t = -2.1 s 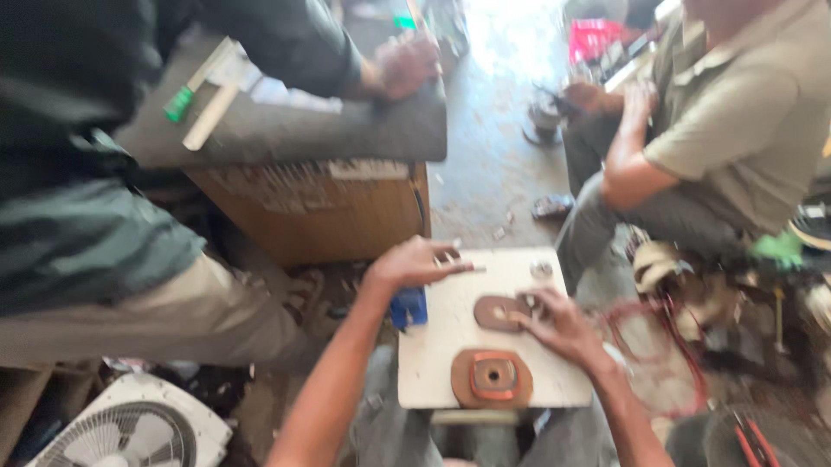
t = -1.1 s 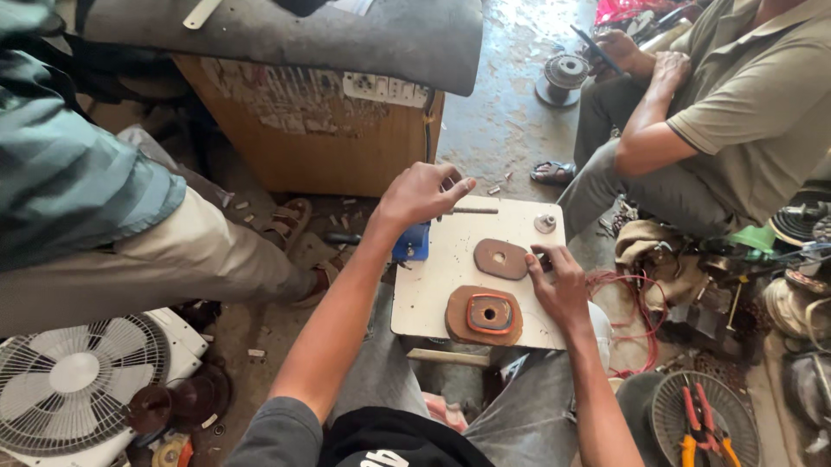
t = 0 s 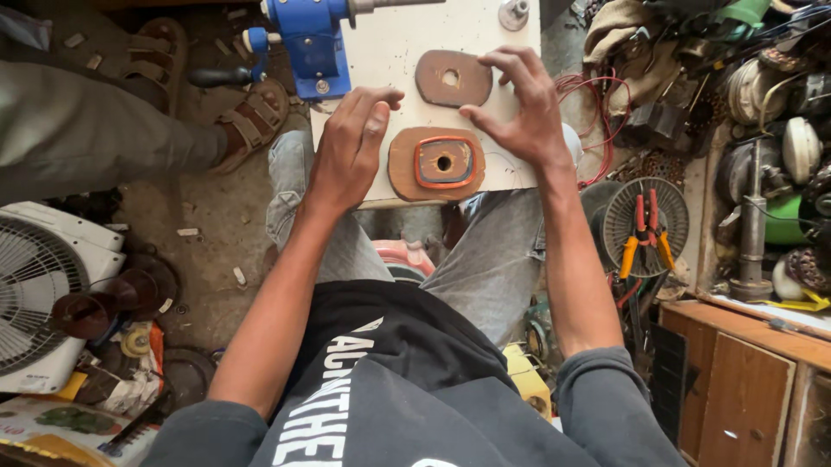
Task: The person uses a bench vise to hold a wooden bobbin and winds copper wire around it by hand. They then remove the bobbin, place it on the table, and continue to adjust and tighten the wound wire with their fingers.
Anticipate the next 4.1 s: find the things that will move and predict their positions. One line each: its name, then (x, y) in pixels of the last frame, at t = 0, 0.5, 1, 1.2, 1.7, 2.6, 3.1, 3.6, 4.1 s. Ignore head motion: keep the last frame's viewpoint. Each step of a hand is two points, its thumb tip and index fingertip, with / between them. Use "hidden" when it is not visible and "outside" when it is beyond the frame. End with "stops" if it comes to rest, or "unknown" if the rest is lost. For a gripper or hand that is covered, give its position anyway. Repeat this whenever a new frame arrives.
left hand: (380, 102)/(396, 94) (381, 106)/(390, 108) (383, 106)/(397, 106) (384, 107)/(397, 108) (384, 108)/(396, 110) (386, 109)/(397, 109) (384, 109)/(397, 111) (383, 109)/(395, 110) (377, 114)/(392, 117)
right hand: (463, 105)/(483, 56) (468, 103)/(491, 51) (480, 91)/(498, 52) (485, 88)/(501, 53) (490, 83)/(500, 58) (492, 77)/(500, 57) (492, 78)/(500, 57) (492, 78)/(501, 56) (432, 37)/(434, 6)

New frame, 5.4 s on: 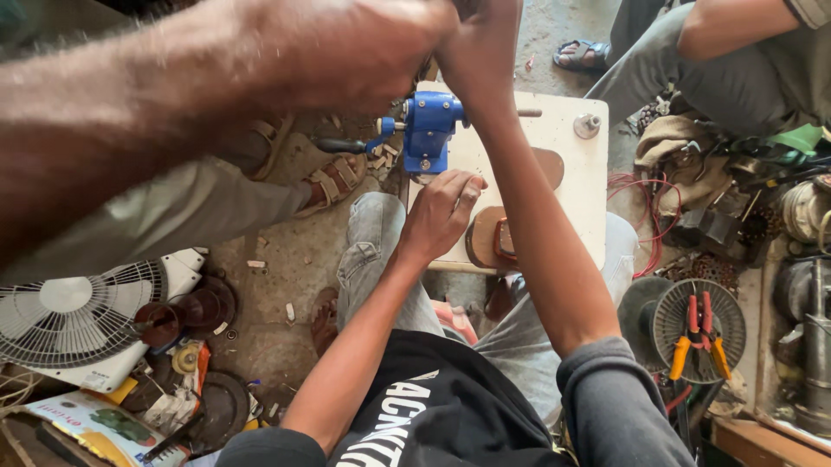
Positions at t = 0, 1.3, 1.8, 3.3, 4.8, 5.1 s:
short white string piece: hidden (453, 26) (464, 36) hidden hidden (574, 212)
left hand: (473, 182)/(480, 187) (470, 181)/(477, 185) (469, 179)/(475, 183) (477, 175)/(482, 180) (489, 193)/(491, 198) (509, 233)/(510, 203)
right hand: outside/(448, 21) (470, 40)/(477, 42) (478, 48)/(486, 53) (575, 120)/(576, 104) (572, 234)/(579, 233) (600, 250)/(606, 247)

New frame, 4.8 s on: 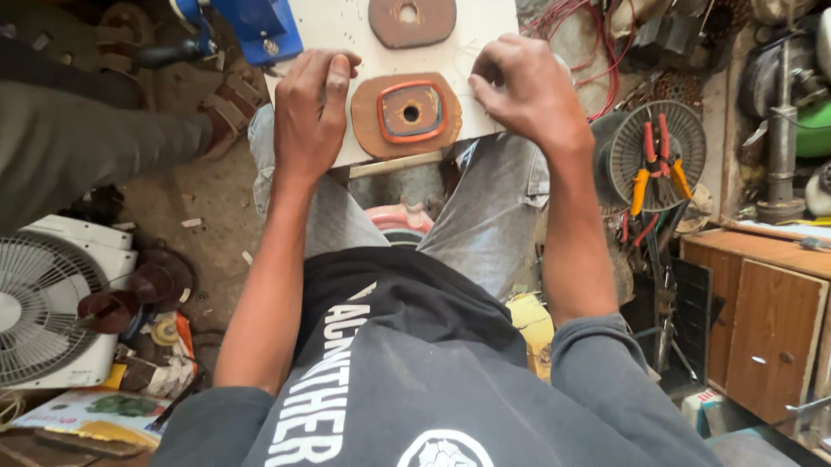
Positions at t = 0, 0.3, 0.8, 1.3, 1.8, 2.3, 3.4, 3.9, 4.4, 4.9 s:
copper wire coil: (410, 113) (410, 113) (410, 113) (415, 111) (421, 108) (429, 108) (426, 120) stops
left hand: (337, 62)/(351, 69) (376, 110)/(364, 68) (384, 122)/(373, 80) (417, 158)/(386, 82) (414, 154)/(386, 76) (412, 114)/(415, 75) (409, 119)/(425, 75) (411, 121)/(421, 79) stops
right hand: (473, 81)/(483, 77) (502, 92)/(509, 86) (481, 81)/(484, 73) (414, 108)/(409, 71) (417, 116)/(410, 77) (439, 108)/(450, 76) (441, 113)/(464, 90) (446, 113)/(466, 94) stops

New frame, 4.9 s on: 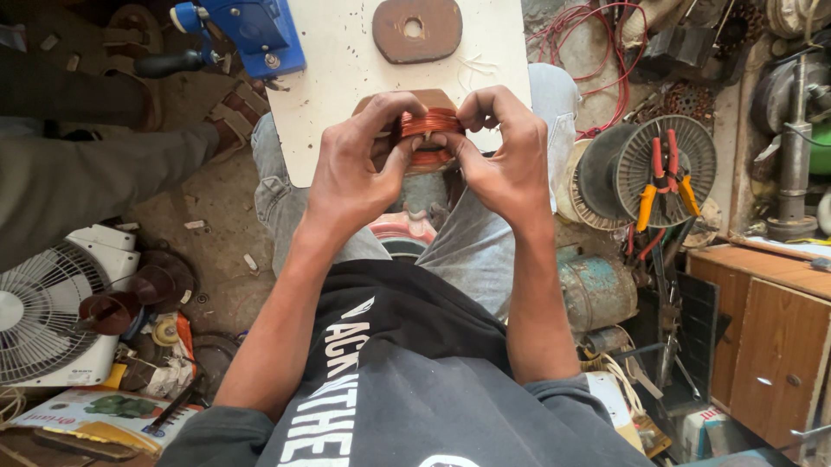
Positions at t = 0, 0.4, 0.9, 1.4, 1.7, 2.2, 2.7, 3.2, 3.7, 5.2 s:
short white string piece: hidden hidden hidden hidden hidden hidden hidden outside (413, 26) hidden
right hand: (444, 136)/(467, 118) (449, 137)/(469, 118) (451, 136)/(467, 119) (449, 136)/(466, 118) (452, 136)/(469, 111) (453, 134)/(467, 118) (452, 136)/(454, 96) (361, 1)/outside (418, 18)/(430, 9) (461, 23)/(458, 11)

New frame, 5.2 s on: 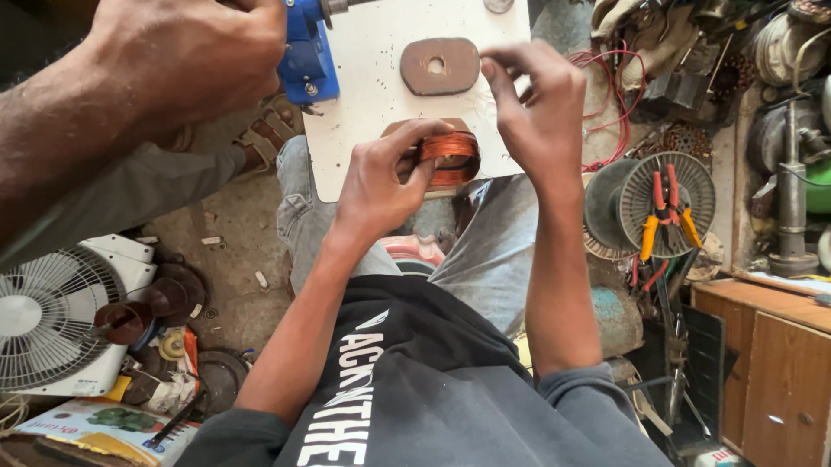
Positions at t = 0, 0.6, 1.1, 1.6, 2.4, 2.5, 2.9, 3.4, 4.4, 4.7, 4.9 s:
right hand: (487, 67)/(485, 57) (477, 109)/(478, 99) (488, 129)/(489, 119) (485, 132)/(487, 121) (530, 126)/(532, 113) (523, 132)/(524, 119) (466, 171)/(471, 129) (473, 170)/(485, 153) (470, 172)/(483, 145) (470, 175)/(476, 140) (471, 169)/(476, 138)

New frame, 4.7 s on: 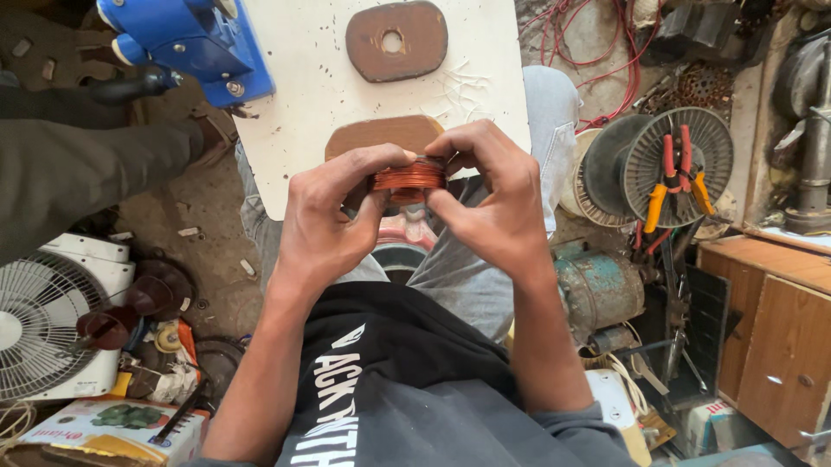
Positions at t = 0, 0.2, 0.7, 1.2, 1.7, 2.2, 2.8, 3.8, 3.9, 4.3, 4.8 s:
right hand: (436, 188)/(438, 147) (436, 181)/(438, 146) (442, 181)/(443, 157) (429, 186)/(456, 164) (430, 192)/(450, 162) (427, 188)/(455, 160) (437, 190)/(449, 157) (426, 184)/(448, 170) (427, 184)/(448, 173) (429, 190)/(447, 158) (430, 185)/(442, 165)

